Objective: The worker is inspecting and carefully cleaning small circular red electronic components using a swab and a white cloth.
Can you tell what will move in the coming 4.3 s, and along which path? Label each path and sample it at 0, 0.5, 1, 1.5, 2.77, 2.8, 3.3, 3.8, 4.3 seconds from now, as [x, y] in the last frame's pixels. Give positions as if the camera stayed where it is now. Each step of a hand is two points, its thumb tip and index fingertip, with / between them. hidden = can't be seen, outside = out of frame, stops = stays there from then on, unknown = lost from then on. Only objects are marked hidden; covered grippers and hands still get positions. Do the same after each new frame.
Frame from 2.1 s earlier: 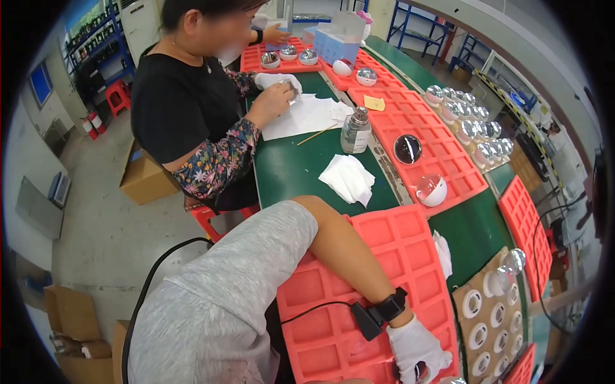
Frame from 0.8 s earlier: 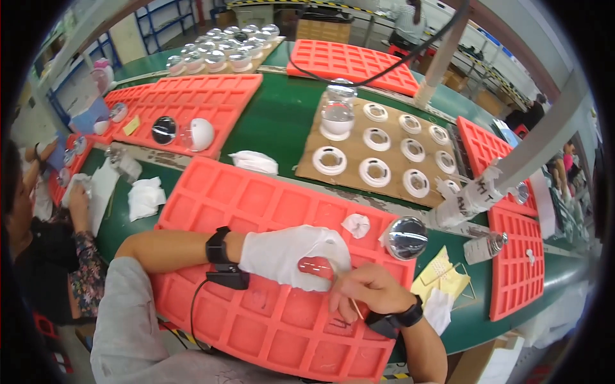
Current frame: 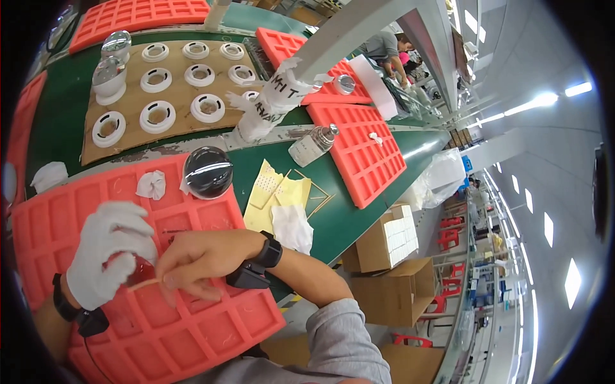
glass ball with white base: [135, 267] [130, 267] [132, 255] stops
thin wooden stick: [144, 284] [147, 262] [119, 223] [128, 213] [129, 215] [130, 215] [138, 217] [130, 223] [134, 222]
left hand: [145, 275]/[145, 253] [142, 271]/[137, 257] [91, 204]/[91, 224] [91, 200]/[91, 221] [94, 206]/[93, 228] [94, 206]/[93, 229] [100, 209]/[98, 236] [92, 211]/[95, 237] [99, 208]/[100, 231]
right hand: [167, 281]/[181, 303] [154, 258]/[164, 281] [149, 241]/[167, 272] [153, 218]/[159, 252] [157, 216]/[165, 250] [157, 210]/[163, 244] [163, 209]/[171, 242] [153, 216]/[162, 244] [156, 219]/[166, 243]

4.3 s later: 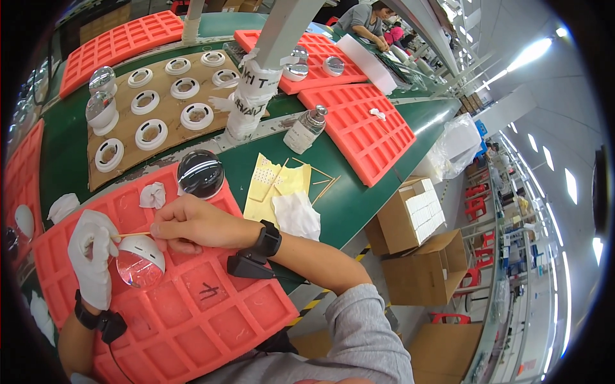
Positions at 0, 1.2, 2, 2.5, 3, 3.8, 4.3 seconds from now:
right hand: [153, 228]/[167, 249] [144, 234]/[149, 244] [148, 234]/[156, 248] [148, 234]/[156, 243] [147, 238]/[157, 243] [149, 242]/[162, 252] [149, 235]/[163, 255]

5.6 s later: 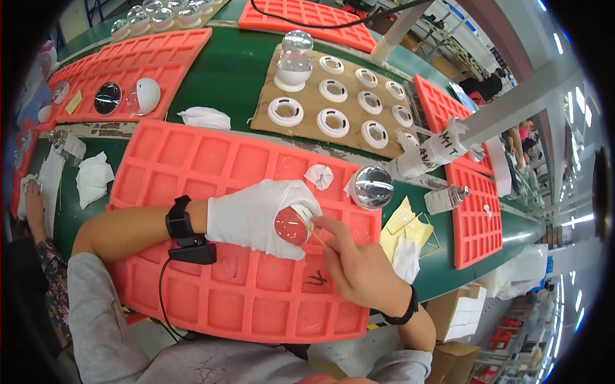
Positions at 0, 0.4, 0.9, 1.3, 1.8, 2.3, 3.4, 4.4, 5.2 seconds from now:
glass ball with white base: [293, 224] [293, 223] [291, 223] [286, 226] [287, 232] [287, 236] [291, 238] [281, 224] [284, 222]
thin wooden stick: [317, 237] [315, 241] [311, 245] [315, 237] [314, 232] [314, 223] hidden [420, 256] [420, 256]
left hand: [298, 258]/[314, 217] [298, 254]/[316, 217] [297, 255]/[314, 215] [289, 258]/[315, 218] [289, 256]/[313, 222] [291, 253]/[310, 222] [290, 259]/[311, 225] [298, 222]/[303, 216] [300, 216]/[306, 213]
right hand: [332, 253]/[320, 225] [327, 266]/[318, 239] [314, 263]/[314, 256] [310, 250]/[309, 248] [308, 243]/[307, 262] [305, 234]/[302, 260] [307, 238]/[296, 266] [444, 246]/[439, 239] [437, 235]/[439, 232]

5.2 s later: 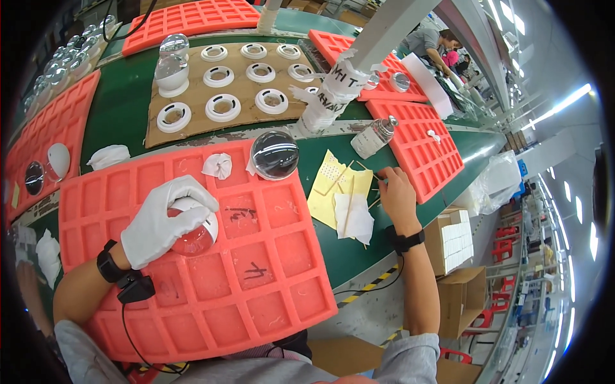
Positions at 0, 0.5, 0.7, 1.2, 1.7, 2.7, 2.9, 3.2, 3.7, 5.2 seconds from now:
glass ball with white base: [193, 228] [193, 230] [192, 229] [191, 231] [192, 230] [191, 228] [193, 229] [194, 230] [195, 231] [206, 233]
thin wooden stick: [371, 173] [396, 162] [395, 177] [377, 197] [391, 189] [407, 230] [403, 215] [392, 235] [393, 241] hidden
white cloth: [354, 217] [354, 217] [354, 217] [354, 217] [354, 217] [376, 225] [367, 214] [355, 224] stops
left hand: [203, 216]/[210, 211] [201, 220]/[211, 213] [204, 216]/[210, 211] [205, 218]/[210, 213] [202, 214]/[207, 209] [199, 212]/[206, 211] [200, 213]/[208, 211] [203, 214]/[211, 212] [202, 216]/[212, 215] [217, 212]/[227, 210]
right hand: [382, 178]/[383, 174] [399, 170]/[395, 169] [393, 184]/[386, 181] [370, 205]/[364, 203] [393, 194]/[391, 187] [410, 231]/[415, 227] [424, 210]/[427, 204] [426, 224]/[426, 220] [412, 268]/[411, 261] [356, 170]/[365, 175]

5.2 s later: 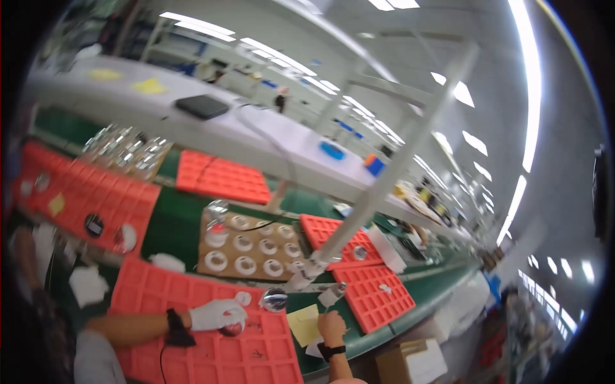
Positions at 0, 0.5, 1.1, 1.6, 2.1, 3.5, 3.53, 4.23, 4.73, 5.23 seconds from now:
glass ball with white base: [231, 326] [244, 315] [242, 309] [235, 311] [232, 321] [236, 323] [237, 323] [237, 327] [237, 326] [234, 324]
thin wooden stick: hidden hidden hidden hidden [255, 313] [248, 325] [248, 325] [249, 329] [249, 328] [245, 324]
left hand: [243, 317]/[245, 319] [255, 311]/[251, 312] [245, 297]/[246, 297] [242, 295]/[246, 292] [240, 311]/[241, 309] [242, 336]/[244, 312] [242, 337]/[245, 311] [239, 340]/[244, 314] stops
right hand: [324, 316]/[330, 319] [319, 303]/[319, 295] [264, 319]/[265, 323] [258, 289]/[252, 296] [250, 300]/[246, 309] [251, 325]/[252, 337] [251, 325]/[253, 337] [251, 328]/[251, 341] [250, 327]/[251, 342] [246, 322]/[251, 337]

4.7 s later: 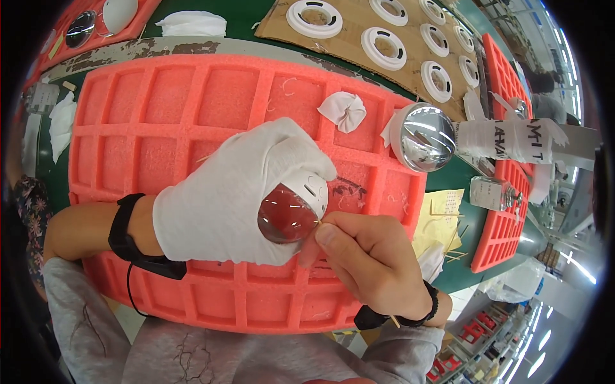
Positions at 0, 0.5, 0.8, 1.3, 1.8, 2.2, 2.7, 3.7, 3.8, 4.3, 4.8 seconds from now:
glass ball with white base: [292, 207] [284, 202] [284, 200] [284, 198] [289, 206] [297, 209] [302, 201] [307, 214] [303, 215] [300, 220] [306, 216]
thin wooden stick: [320, 224] [312, 214] [313, 220] [313, 219] [316, 215] hidden hidden outside [255, 5] [364, 13] outside
left hand: [284, 237]/[324, 173] [281, 237]/[323, 173] [285, 240]/[320, 173] [285, 235]/[319, 171] [290, 234]/[321, 177] [295, 241]/[325, 194] [302, 223]/[315, 149] [293, 255]/[304, 206] [294, 255]/[297, 217] [297, 239]/[299, 220] [305, 229]/[304, 220]
right hand: [323, 226]/[309, 261] [319, 213]/[314, 256] [320, 232]/[312, 258] [317, 229]/[311, 253] [323, 224]/[319, 255] [348, 237]/[347, 264] [475, 232]/[437, 187] [335, 1]/[312, 162] [241, 18]/[292, 183] [346, 113]/[336, 219] [383, 48]/[361, 183]

